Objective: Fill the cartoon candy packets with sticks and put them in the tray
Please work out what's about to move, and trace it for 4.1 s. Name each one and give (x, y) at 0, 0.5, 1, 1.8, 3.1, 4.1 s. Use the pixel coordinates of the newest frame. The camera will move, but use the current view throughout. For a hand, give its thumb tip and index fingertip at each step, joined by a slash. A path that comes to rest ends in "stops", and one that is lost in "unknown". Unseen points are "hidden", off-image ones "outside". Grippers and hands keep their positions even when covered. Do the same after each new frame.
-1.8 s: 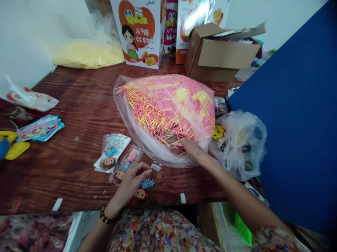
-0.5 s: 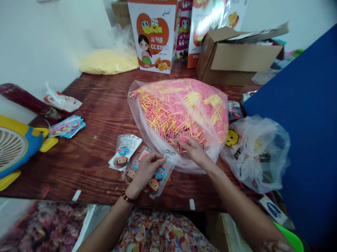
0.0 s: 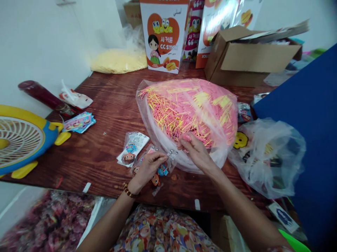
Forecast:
clear cartoon candy packet: (162, 172) (163, 168) (161, 162) (147, 163) (143, 162) (143, 162)
clear cartoon candy packet: (132, 148) (132, 148) (132, 148) (131, 146) (128, 148) (154, 161)
bunch of pink candy sticks: (185, 138) (181, 142) (167, 152) (153, 154) (148, 154) hidden
left hand: (167, 158)/(167, 162) (167, 155)/(169, 158) (166, 149)/(167, 151) (131, 150)/(134, 148) (128, 136)/(127, 136) (163, 146)/(162, 149)
right hand: (180, 140)/(179, 143) (180, 137)/(176, 139) (169, 152)/(164, 137) (159, 151)/(161, 156) (208, 142)/(206, 142) (198, 134)/(199, 136)

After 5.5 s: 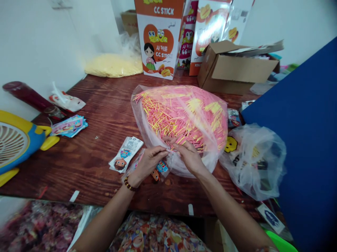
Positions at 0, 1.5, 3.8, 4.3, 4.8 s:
clear cartoon candy packet: (162, 167) (131, 169) (131, 176) stops
bunch of pink candy sticks: (176, 143) (143, 160) stops
left hand: (169, 153)/(169, 157) (139, 156)/(141, 157) (129, 141)/(127, 143) (126, 140)/(125, 140) (125, 137)/(123, 139)
right hand: (173, 144)/(167, 142) (152, 158)/(149, 162) (185, 140)/(184, 141) (189, 136)/(186, 137) (187, 143)/(183, 144)

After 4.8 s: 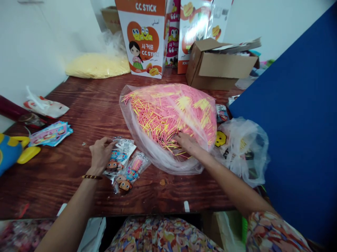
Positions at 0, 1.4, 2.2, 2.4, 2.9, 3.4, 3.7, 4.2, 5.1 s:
clear cartoon candy packet: (117, 155) (128, 163) (133, 160) (135, 157) (124, 153) (121, 175) (132, 174) (133, 176) (133, 176)
bunch of pink and yellow candy sticks: hidden (167, 125) (160, 134) (159, 134) (152, 141) (137, 164) (142, 166) stops
left hand: (115, 141)/(114, 142) (145, 144)/(144, 150) (155, 141)/(154, 145) (156, 140)/(155, 140) (150, 136)/(153, 136) (135, 156)/(137, 160) (138, 159)/(140, 159) (126, 144)/(119, 142) (121, 140)/(121, 140)
right hand: (180, 141)/(176, 142) (165, 119)/(161, 120) (155, 133)/(149, 130) (159, 131)/(154, 121) (159, 137)/(161, 141) (145, 157)/(146, 163) (162, 142)/(161, 145) (176, 130)/(174, 129) (174, 127)/(170, 129)

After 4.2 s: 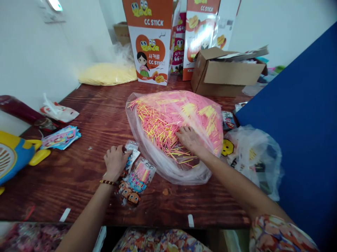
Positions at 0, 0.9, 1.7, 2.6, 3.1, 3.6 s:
clear cartoon candy packet: (130, 154) (121, 159) (122, 159) (150, 169) (151, 168) (153, 162)
bunch of pink and yellow candy sticks: hidden hidden (181, 142) (181, 134) (173, 140) (159, 151)
left hand: (130, 150)/(123, 148) (125, 146)/(125, 145) (129, 142)/(128, 144) (160, 153)/(157, 161) (160, 152)/(158, 159) (161, 146)/(162, 148)
right hand: (180, 137)/(178, 136) (177, 134)/(174, 136) (175, 145)/(177, 145) (179, 132)/(178, 133) (168, 140)/(163, 141) (161, 146)/(156, 134)

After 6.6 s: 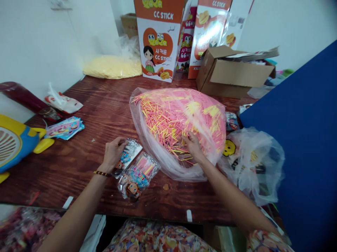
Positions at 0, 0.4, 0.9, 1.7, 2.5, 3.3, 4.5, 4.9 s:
clear cartoon candy packet: (124, 156) (123, 155) (128, 154) (139, 165) (150, 172) (155, 166) (146, 150) (140, 179)
bunch of mostly yellow candy sticks: hidden (181, 140) (182, 135) (176, 130) (165, 146) (174, 137) (156, 143) (148, 168)
left hand: (127, 142)/(128, 142) (125, 139)/(124, 140) (139, 139)/(141, 141) (153, 146)/(150, 151) (160, 153)/(156, 159) (162, 150)/(161, 156) (154, 139)/(157, 139) (146, 161)/(148, 164)
right hand: (181, 137)/(182, 138) (178, 141)/(177, 141) (178, 135)/(178, 137) (173, 128)/(171, 126) (166, 150)/(163, 151) (171, 134)/(165, 133) (167, 138)/(168, 144) (161, 154)/(162, 158)

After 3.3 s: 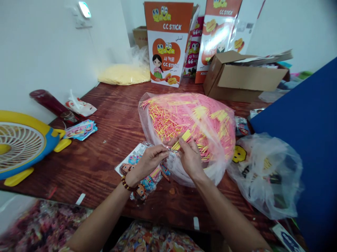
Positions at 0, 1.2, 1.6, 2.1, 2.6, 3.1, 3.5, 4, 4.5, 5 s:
clear cartoon candy packet: (164, 168) (147, 155) (145, 181) (149, 182) stops
clear cartoon candy packet: (132, 160) (132, 160) (132, 160) (132, 160) (132, 160) (132, 160) (138, 158) (138, 156) (151, 156) (158, 166)
bunch of mostly yellow candy sticks: (182, 141) (164, 146) (155, 170) (153, 171) (153, 171) (153, 171) (153, 171) (153, 171) (153, 171) hidden
bunch of pink and yellow candy sticks: hidden hidden hidden hidden hidden hidden hidden hidden (191, 145) (174, 145)
left hand: (170, 153)/(168, 159) (162, 142)/(165, 142) (153, 163)/(155, 167) (145, 155)/(145, 150) (140, 153)/(136, 148) (139, 152)/(136, 146) (137, 148)/(136, 146) (136, 146)/(135, 146) (149, 144)/(146, 145) (168, 155)/(163, 159)
right hand: (178, 138)/(173, 136) (175, 141)/(175, 148) (168, 157)/(169, 161) (214, 151)/(211, 150) (208, 149)/(207, 149) (208, 149)/(206, 149) (198, 143)/(196, 145) (190, 146)/(188, 145) (188, 141)/(187, 143) (172, 150)/(171, 152)

